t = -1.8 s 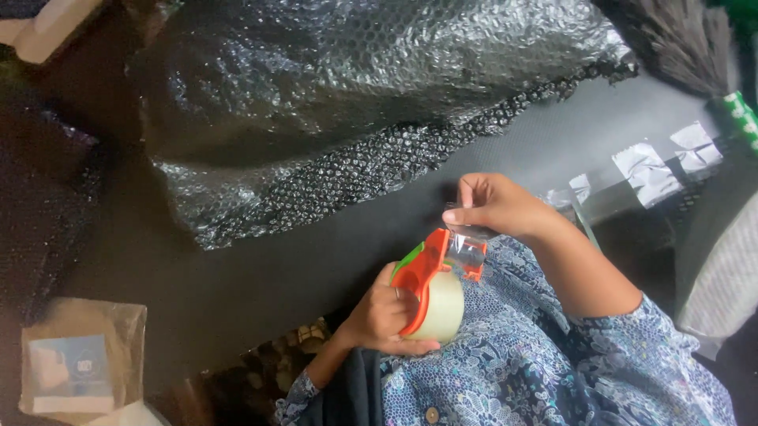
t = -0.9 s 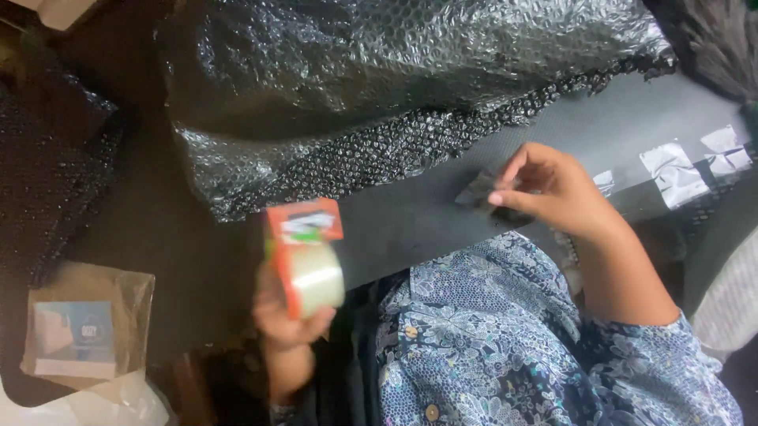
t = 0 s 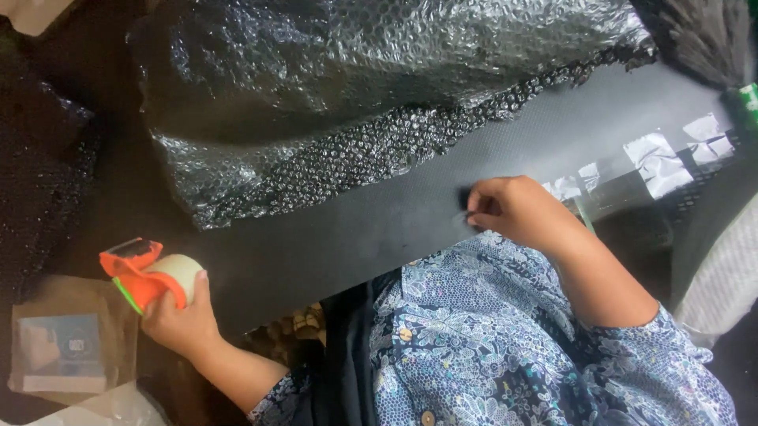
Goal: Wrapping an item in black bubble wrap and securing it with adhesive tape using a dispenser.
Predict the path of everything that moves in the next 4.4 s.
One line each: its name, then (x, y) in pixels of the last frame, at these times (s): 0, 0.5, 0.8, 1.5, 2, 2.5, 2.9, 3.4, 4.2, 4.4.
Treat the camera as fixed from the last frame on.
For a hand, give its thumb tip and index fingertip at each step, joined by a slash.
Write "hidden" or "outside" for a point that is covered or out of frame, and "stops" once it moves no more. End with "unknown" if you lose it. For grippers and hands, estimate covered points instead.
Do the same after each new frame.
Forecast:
orange tape dispenser with tape roll: (156, 279) (170, 271) (159, 280) stops
black bubble-wrapped package: (367, 85) (367, 85) (367, 85) (346, 14) (349, 43) (357, 40) (347, 41) (351, 41) (356, 29) (355, 28)
left hand: (200, 272)/(184, 302) (204, 270)/(187, 267) (234, 238)/(220, 231) (211, 161)/(159, 134) (268, 192)/(246, 168) (383, 156)/(373, 129) (396, 197)/(369, 129) (364, 170)/(367, 140) (390, 160)/(369, 122) (386, 155)/(368, 119)
right hand: (472, 223)/(474, 221) (478, 217)/(481, 206) (497, 181)/(517, 155) (546, 26)/outside (470, 157)/(443, 119) (430, 206)/(408, 162) (418, 162)/(401, 159) (395, 126)/(398, 128) (389, 91)/(384, 67) (492, 65)/(504, 40)

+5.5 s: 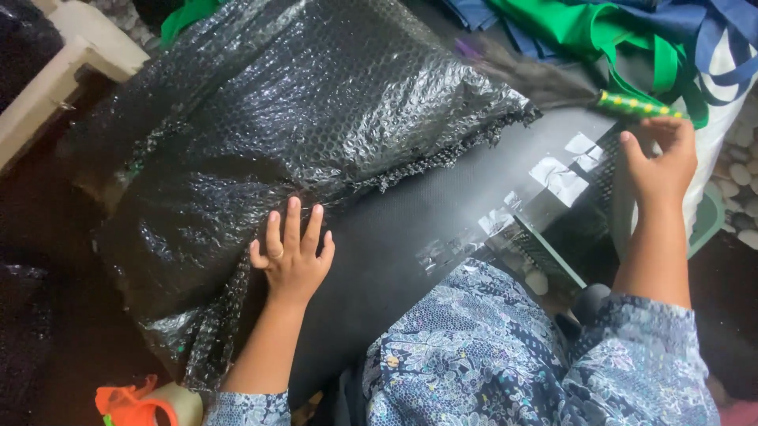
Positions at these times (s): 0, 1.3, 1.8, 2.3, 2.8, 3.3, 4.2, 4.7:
black bubble-wrapped package: (290, 136) (272, 132) (274, 130) (270, 136) (283, 135) (296, 129) (299, 137) (311, 138)
strip of clear tape: (584, 151) (316, 185) (314, 170) (296, 156) (356, 151) stops
left hand: (324, 228)/(317, 207) (311, 231)/(316, 209) (307, 233)/(314, 211) (313, 245)/(294, 226) (145, 320)/(91, 317) (223, 342)/(209, 314) (298, 303)/(301, 290) (259, 314)/(265, 291)
right hand: (627, 135)/(653, 127) (319, 192)/(317, 179) (316, 140)/(300, 125) (315, 195)/(288, 174) (415, 198)/(412, 192) (332, 307)/(304, 306) (344, 315)/(348, 318) (362, 301)/(352, 290)

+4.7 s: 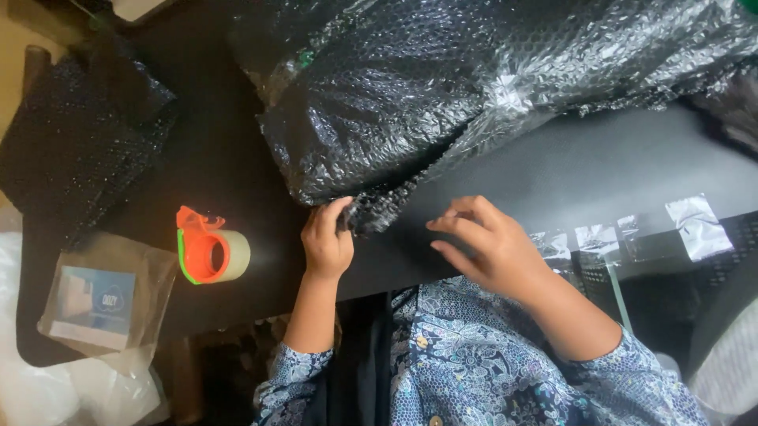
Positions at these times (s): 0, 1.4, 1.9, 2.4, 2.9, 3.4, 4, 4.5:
black bubble-wrapped package: (462, 65) (458, 65) (476, 58) (460, 60) (456, 57) (451, 59) (444, 67) (454, 62)
strip of clear tape: (699, 227) (699, 227) (699, 227) (713, 229) (658, 229) (326, 186) (307, 177) (313, 178)
left hand: (335, 212)/(349, 194) (329, 186)/(326, 182) (320, 196)/(324, 193) (317, 194)/(313, 191) (320, 192)/(320, 193) (323, 189)/(321, 188) (325, 188)/(322, 186) (345, 214)/(305, 184)
right hand: (437, 244)/(434, 229) (437, 224)/(440, 173) outside (726, 250)/(722, 250) (646, 205)/(635, 212) (344, 201)/(350, 183) (336, 213)/(334, 199) (354, 197)/(348, 175)

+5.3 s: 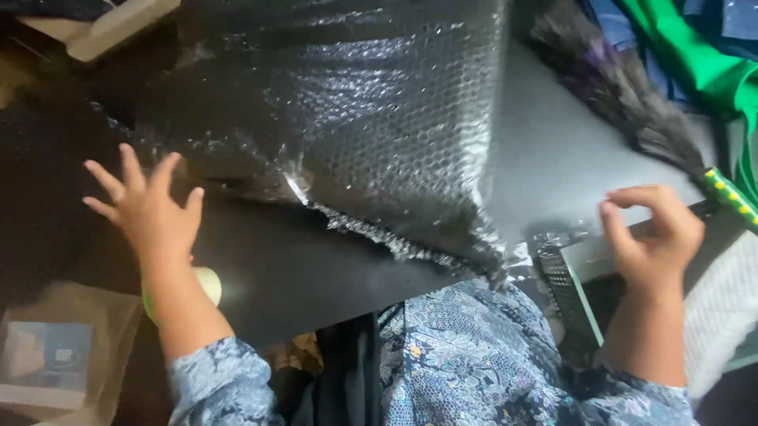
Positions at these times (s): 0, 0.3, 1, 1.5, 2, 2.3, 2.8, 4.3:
black bubble-wrapped package: (343, 106) (336, 121) (342, 115) (336, 110) (338, 116) (338, 118) (331, 137) (322, 123)
left hand: (196, 193)/(178, 161) (365, 234)/(362, 209) (418, 233)/(413, 237) (429, 212)/(425, 218) (432, 194)/(431, 187) (457, 262)/(454, 223) (469, 255)/(449, 203) (512, 257)/(478, 220)
right hand: (609, 198)/(613, 199) (507, 256)/(506, 248) (469, 252)/(437, 221) (430, 222)/(423, 212) (450, 197)/(477, 189) (449, 198)/(476, 181) (638, 211)/(656, 196) (426, 198)/(426, 199)

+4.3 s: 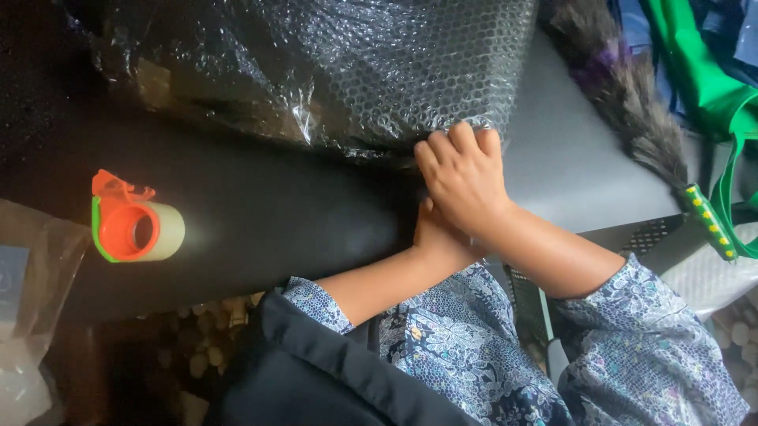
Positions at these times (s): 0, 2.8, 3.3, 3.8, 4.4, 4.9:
black bubble-wrapped package: (326, 65) (309, 49) (294, 34) (313, 34) outside (321, 10)
right hand: (431, 160)/(432, 160) (407, 191)/(415, 155) (342, 174)/(361, 128) outside (444, 108)/(487, 113) (376, 202)/(360, 164)

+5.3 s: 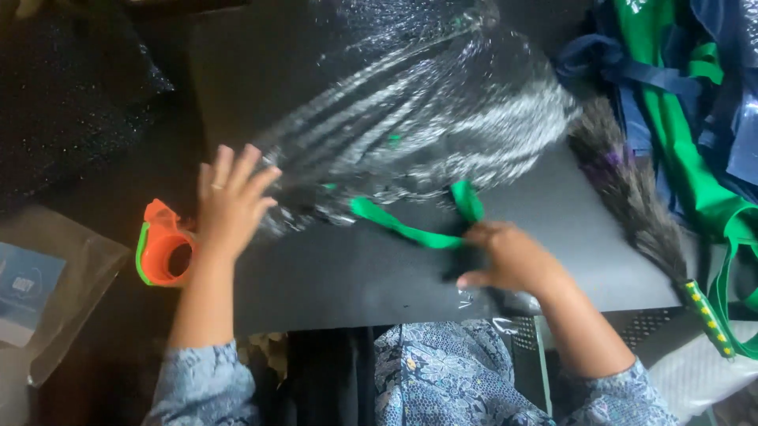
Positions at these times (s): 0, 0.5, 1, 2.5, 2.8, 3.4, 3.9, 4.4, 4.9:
black bubble-wrapped package: (385, 106) (373, 122) (376, 106) (364, 113) stops
green fabric bag strap: (436, 234) (374, 278) (361, 165) hidden hidden hidden hidden hidden hidden
left hand: (269, 200)/(275, 168) (371, 232)/(386, 182) (348, 114)/(358, 108) (389, 225)/(392, 206) (394, 245)/(391, 199) (372, 213)/(378, 209) (378, 209)/(376, 195) (363, 200)/(374, 194) (362, 199)/(373, 193)
right hand: (456, 277)/(454, 239) (390, 297)/(373, 286) (387, 181)/(384, 182) (452, 222)/(454, 251) (420, 268)/(417, 266) (403, 240)/(399, 208) (397, 194)/(398, 193) (387, 225)/(392, 194) (396, 205)/(402, 191)

